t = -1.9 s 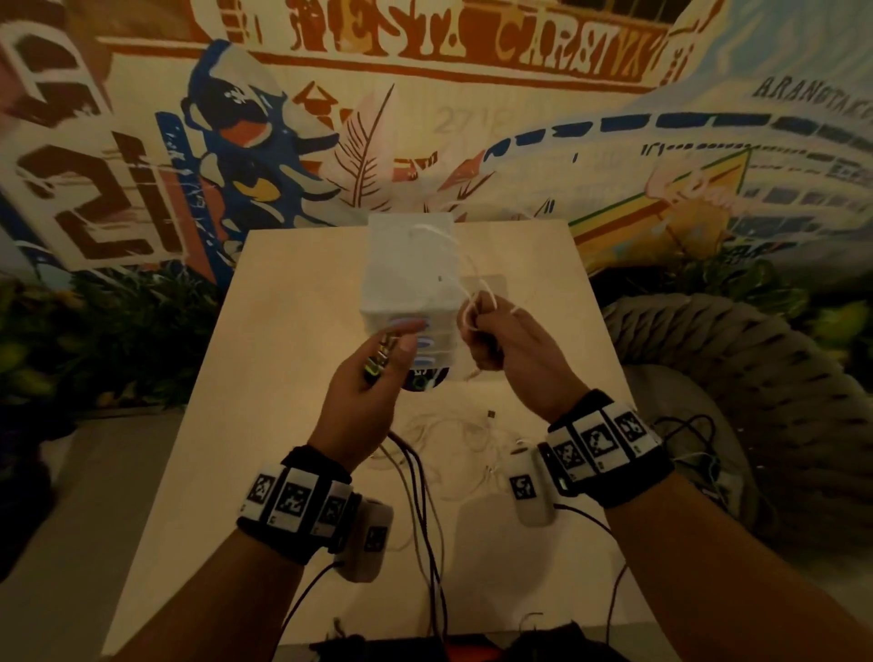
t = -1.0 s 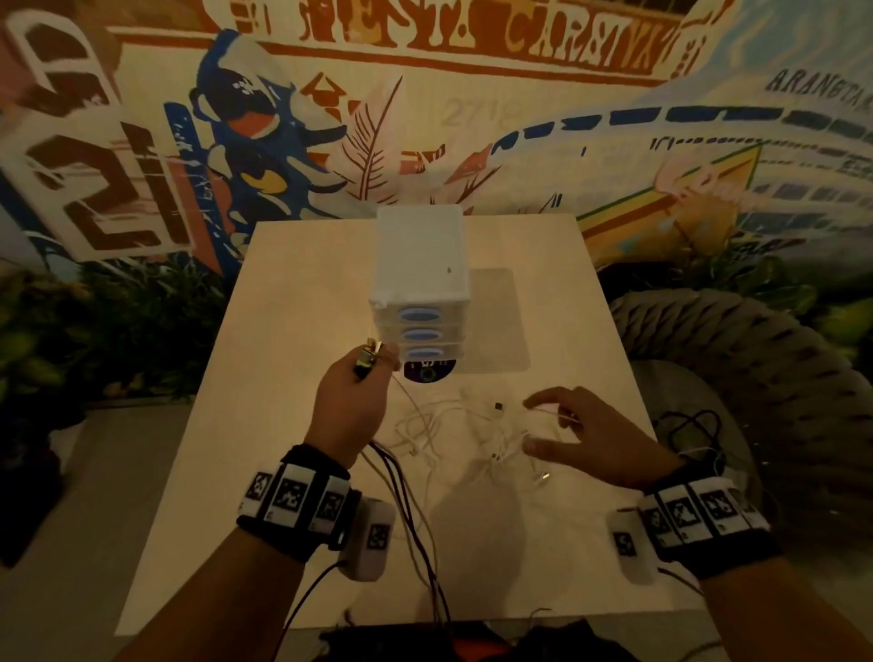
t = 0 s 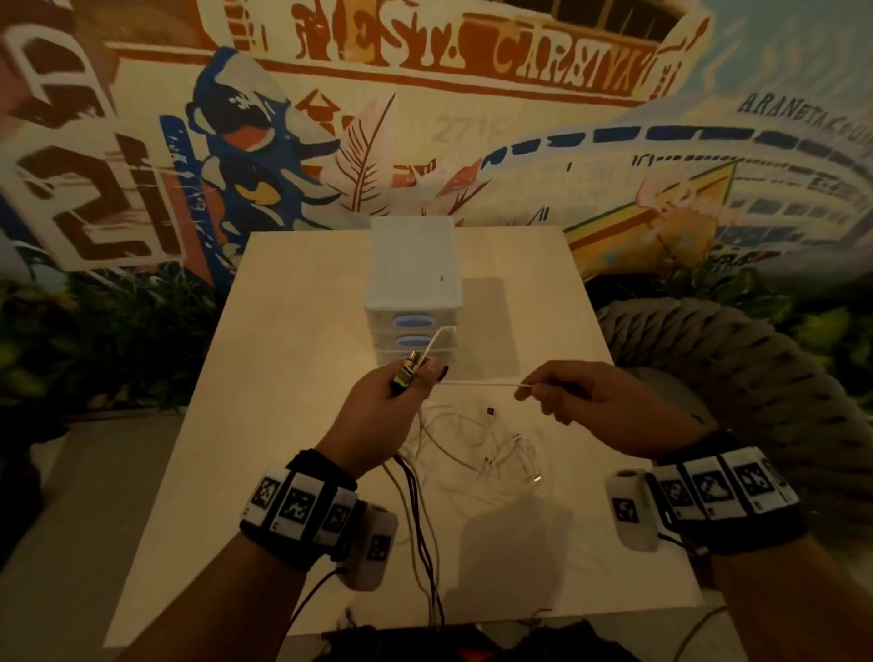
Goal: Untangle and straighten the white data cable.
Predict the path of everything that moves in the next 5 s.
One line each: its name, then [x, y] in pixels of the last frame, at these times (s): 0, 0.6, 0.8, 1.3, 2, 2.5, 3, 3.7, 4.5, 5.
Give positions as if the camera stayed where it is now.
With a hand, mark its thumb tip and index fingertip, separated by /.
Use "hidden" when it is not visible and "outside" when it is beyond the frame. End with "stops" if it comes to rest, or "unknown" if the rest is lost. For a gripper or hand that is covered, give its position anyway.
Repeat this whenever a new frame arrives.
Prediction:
bundle of black and white USB cables: [400, 420] [414, 439] [394, 412] [410, 416] [410, 417] [360, 398] [410, 402] [395, 411] [436, 461] [409, 426]
white data cable: [477, 384] [483, 401] [440, 405] [456, 391] [436, 410] [421, 448] [473, 473] hidden hidden hidden
left hand: [435, 361]/[438, 394] [470, 403]/[462, 422] [429, 355]/[444, 382] [439, 355]/[446, 354] [434, 349]/[446, 363] [367, 322]/[380, 355] [433, 321]/[440, 362] [411, 348]/[424, 355] [458, 402]/[471, 408] [438, 337]/[449, 372]
right hand: [534, 390]/[517, 398] [470, 354]/[465, 377] [455, 371]/[453, 393] [460, 370]/[446, 382] [434, 395]/[431, 401] unknown

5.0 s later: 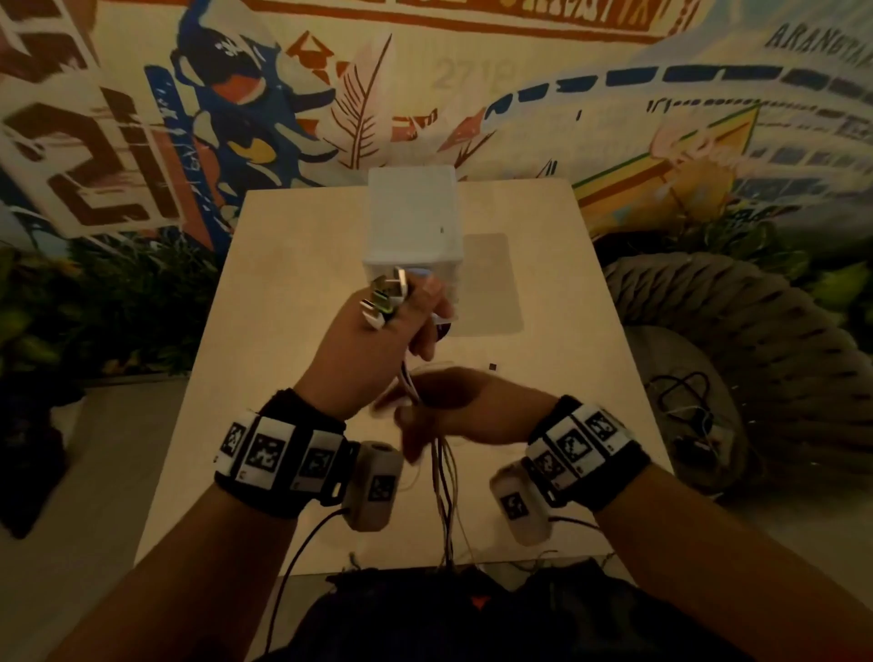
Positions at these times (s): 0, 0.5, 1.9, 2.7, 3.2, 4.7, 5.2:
bundle of black and white USB cables: [405, 371] [412, 380] [352, 400] [358, 399] [416, 385] [378, 338] [391, 332]
white data cable: [470, 374] [470, 374] [468, 372] [455, 346] [472, 316] [452, 232] [463, 370]
left hand: [433, 278]/[444, 316] [420, 321]/[444, 334] [372, 344]/[391, 349] [375, 340]/[393, 345] [438, 311]/[451, 313] [386, 256]/[394, 288] [381, 244]/[401, 276]
right hand: [395, 404]/[384, 395] [398, 402]/[420, 432] [490, 367]/[497, 358] [476, 324]/[472, 325] [490, 299]/[484, 301] [505, 278]/[499, 301] [537, 480]/[531, 502]

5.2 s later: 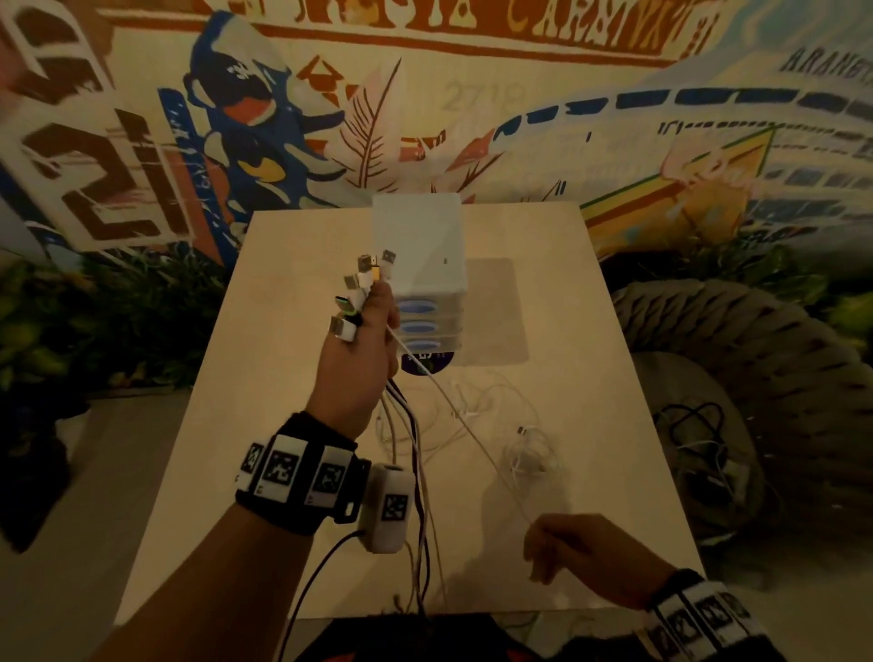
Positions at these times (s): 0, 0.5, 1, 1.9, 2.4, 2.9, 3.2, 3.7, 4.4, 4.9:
bundle of black and white USB cables: [386, 379] [419, 380] [422, 404] [396, 405] [405, 415] [338, 418] [386, 444] [361, 457] [334, 458] [355, 452]
white data cable: [461, 420] [489, 473] [494, 492] [450, 394] [425, 412] [455, 483] [470, 547] hidden hidden hidden
left hand: [378, 287]/[398, 321] [430, 292]/[425, 348] [442, 298]/[433, 347] [387, 319]/[431, 337] [412, 327]/[432, 362] [331, 312]/[342, 348] [400, 338]/[410, 377] [375, 355]/[381, 391] [348, 369]/[353, 400] [374, 365]/[383, 397]
right hand: [539, 531]/[532, 555] [564, 592]/[548, 605] [552, 619]/[547, 576] [452, 408]/[434, 407] [430, 394]/[419, 420] [566, 545]/[577, 578] [553, 637]/[565, 659] [520, 428]/[518, 436] [486, 410]/[484, 406] [497, 399]/[499, 394]

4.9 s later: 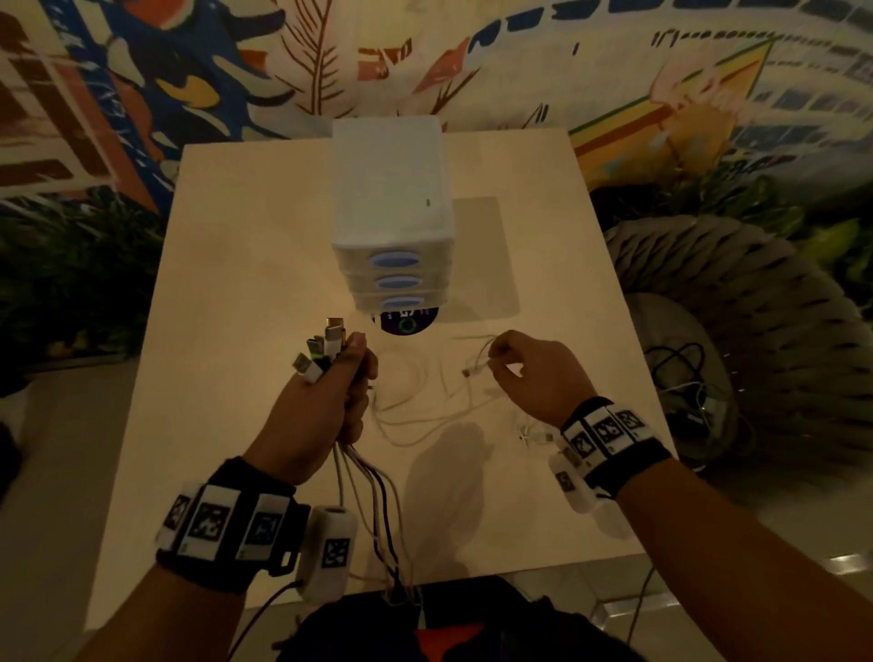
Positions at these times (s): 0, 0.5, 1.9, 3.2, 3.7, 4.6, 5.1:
bundle of black and white USB cables: [342, 441] [383, 422] [378, 426] [305, 386] [352, 374] [394, 362] [444, 433]
white data cable: [464, 371] [473, 351] [477, 354] [440, 351] [478, 416] [519, 513] [562, 564]
left hand: [356, 337]/[370, 375] [418, 330]/[417, 354] [433, 347]/[428, 375] [288, 268]/[313, 280] [338, 263]/[363, 279] [397, 251]/[396, 312] [489, 300]/[465, 359]
right hand: [494, 361]/[495, 355] [511, 355]/[518, 336] [529, 325]/[516, 327] [538, 382]/[536, 412] [581, 517]/[573, 535] [565, 595]/[559, 593] [520, 494]/[528, 325]

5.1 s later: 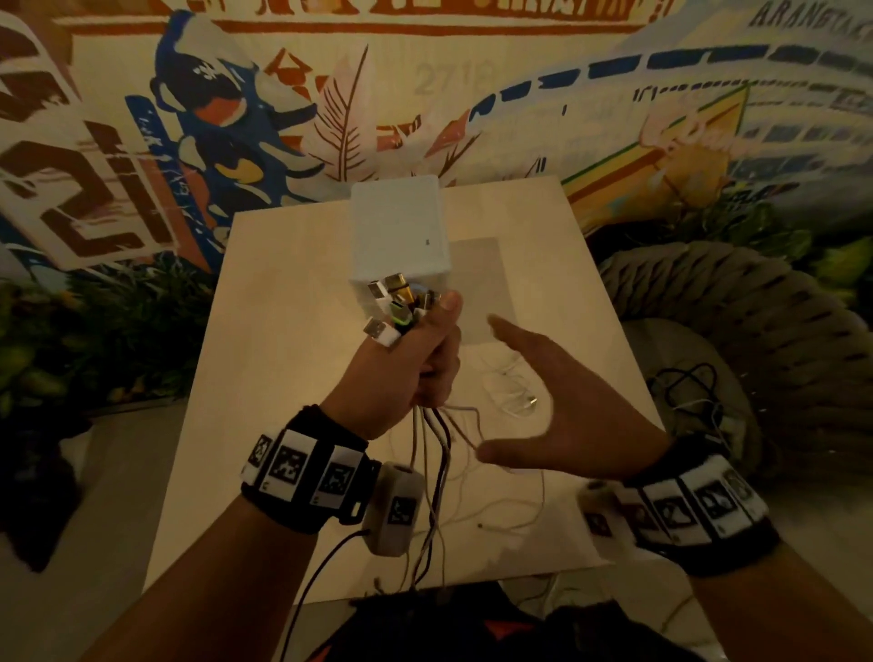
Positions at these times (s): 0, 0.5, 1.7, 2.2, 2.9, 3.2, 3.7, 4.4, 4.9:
bundle of black and white USB cables: [424, 405] [415, 415] [369, 409] [369, 417] [372, 420] [399, 423] [431, 429] [420, 422] [394, 397]
white data cable: [514, 390] [514, 390] [514, 390] [508, 386] [512, 388] [508, 360] [495, 374] [487, 382] [476, 379]
left hand: [453, 300]/[440, 349] [424, 307]/[406, 366] [371, 303]/[339, 344] [376, 322]/[344, 357] [382, 332]/[364, 365] [418, 331]/[401, 379] [474, 349]/[484, 358] [450, 336]/[439, 375] [395, 307]/[416, 333]
right hand: [487, 454]/[495, 325] [436, 465]/[451, 488] [556, 595]/[556, 571] [531, 395]/[528, 390] [528, 394]/[533, 394] [540, 379]/[544, 375] [518, 384]/[507, 378] [525, 371]/[507, 386] [547, 435]/[538, 445]

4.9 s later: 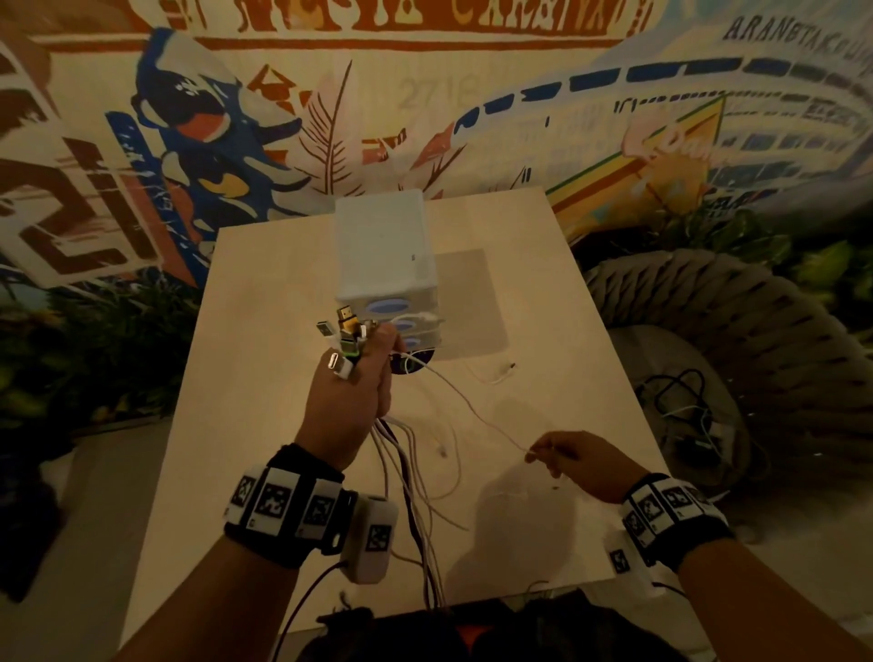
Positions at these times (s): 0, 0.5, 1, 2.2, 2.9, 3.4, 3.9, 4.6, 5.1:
bundle of black and white USB cables: [381, 420] [372, 393] [395, 416] [378, 447] [355, 484] [318, 511] [320, 493] [362, 480] [342, 479]
white data cable: [464, 399] [452, 430] [478, 522] hidden hidden hidden hidden hidden hidden
white data cable: [439, 453] [439, 453] [439, 453] [439, 453] [439, 453] [406, 460] [378, 425] [407, 380] [477, 358]
left hand: [381, 328]/[402, 355] [371, 299]/[382, 331] [377, 303]/[398, 347] [353, 334]/[362, 382] [348, 365]/[354, 409] [321, 392]/[324, 437] [325, 370]/[337, 412] [410, 370]/[421, 410] [396, 384]/[393, 416]
right hand: [539, 450]/[530, 460] [550, 530]/[542, 534] [522, 555]/[517, 517] [533, 597]/[572, 635] [553, 543]/[554, 531] [426, 440]/[439, 427] [436, 380]/[439, 376] [465, 342]/[448, 342] [689, 282]/[680, 289]

